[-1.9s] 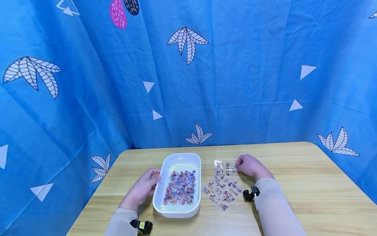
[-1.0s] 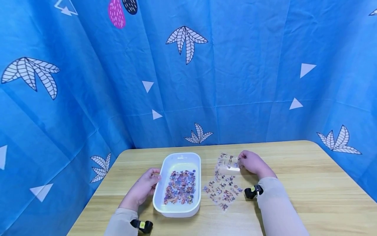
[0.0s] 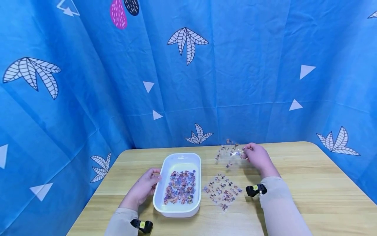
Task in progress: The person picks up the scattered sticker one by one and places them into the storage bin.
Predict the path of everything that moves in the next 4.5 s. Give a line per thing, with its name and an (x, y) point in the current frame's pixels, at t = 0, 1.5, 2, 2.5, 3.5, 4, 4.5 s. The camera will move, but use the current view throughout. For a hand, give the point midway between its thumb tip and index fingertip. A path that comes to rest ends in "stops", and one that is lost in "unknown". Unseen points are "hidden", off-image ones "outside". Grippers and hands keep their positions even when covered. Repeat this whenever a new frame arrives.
clear cartoon sticker sheet: (231, 155) (210, 157) (204, 161) (197, 162) (190, 167) (188, 172) (186, 174)
right hand: (242, 150) (222, 149) (216, 152) (210, 154) (203, 160) (201, 162) (200, 163)

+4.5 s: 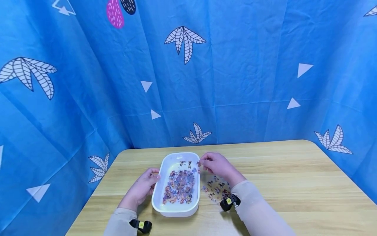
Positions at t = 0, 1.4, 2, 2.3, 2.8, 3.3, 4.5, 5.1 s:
clear cartoon sticker sheet: (185, 173) (180, 184) stops
right hand: (198, 163) (204, 161) (212, 159) (214, 160) (216, 162) (216, 166) (215, 174) (216, 177)

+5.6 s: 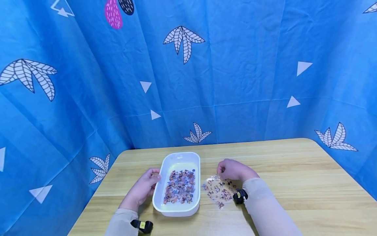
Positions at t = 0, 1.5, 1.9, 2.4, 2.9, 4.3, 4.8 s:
clear cartoon sticker sheet: (220, 189) (224, 180) (225, 177) (223, 174) (220, 170) (197, 170) (193, 173)
right hand: (219, 178) (225, 166) (227, 163) (226, 160) (223, 156) (209, 160) (205, 163)

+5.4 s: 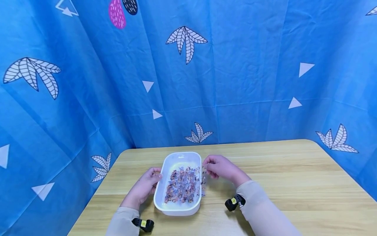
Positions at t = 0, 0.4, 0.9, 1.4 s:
clear cartoon sticker sheet: (190, 181) (187, 180) (185, 182) (181, 185)

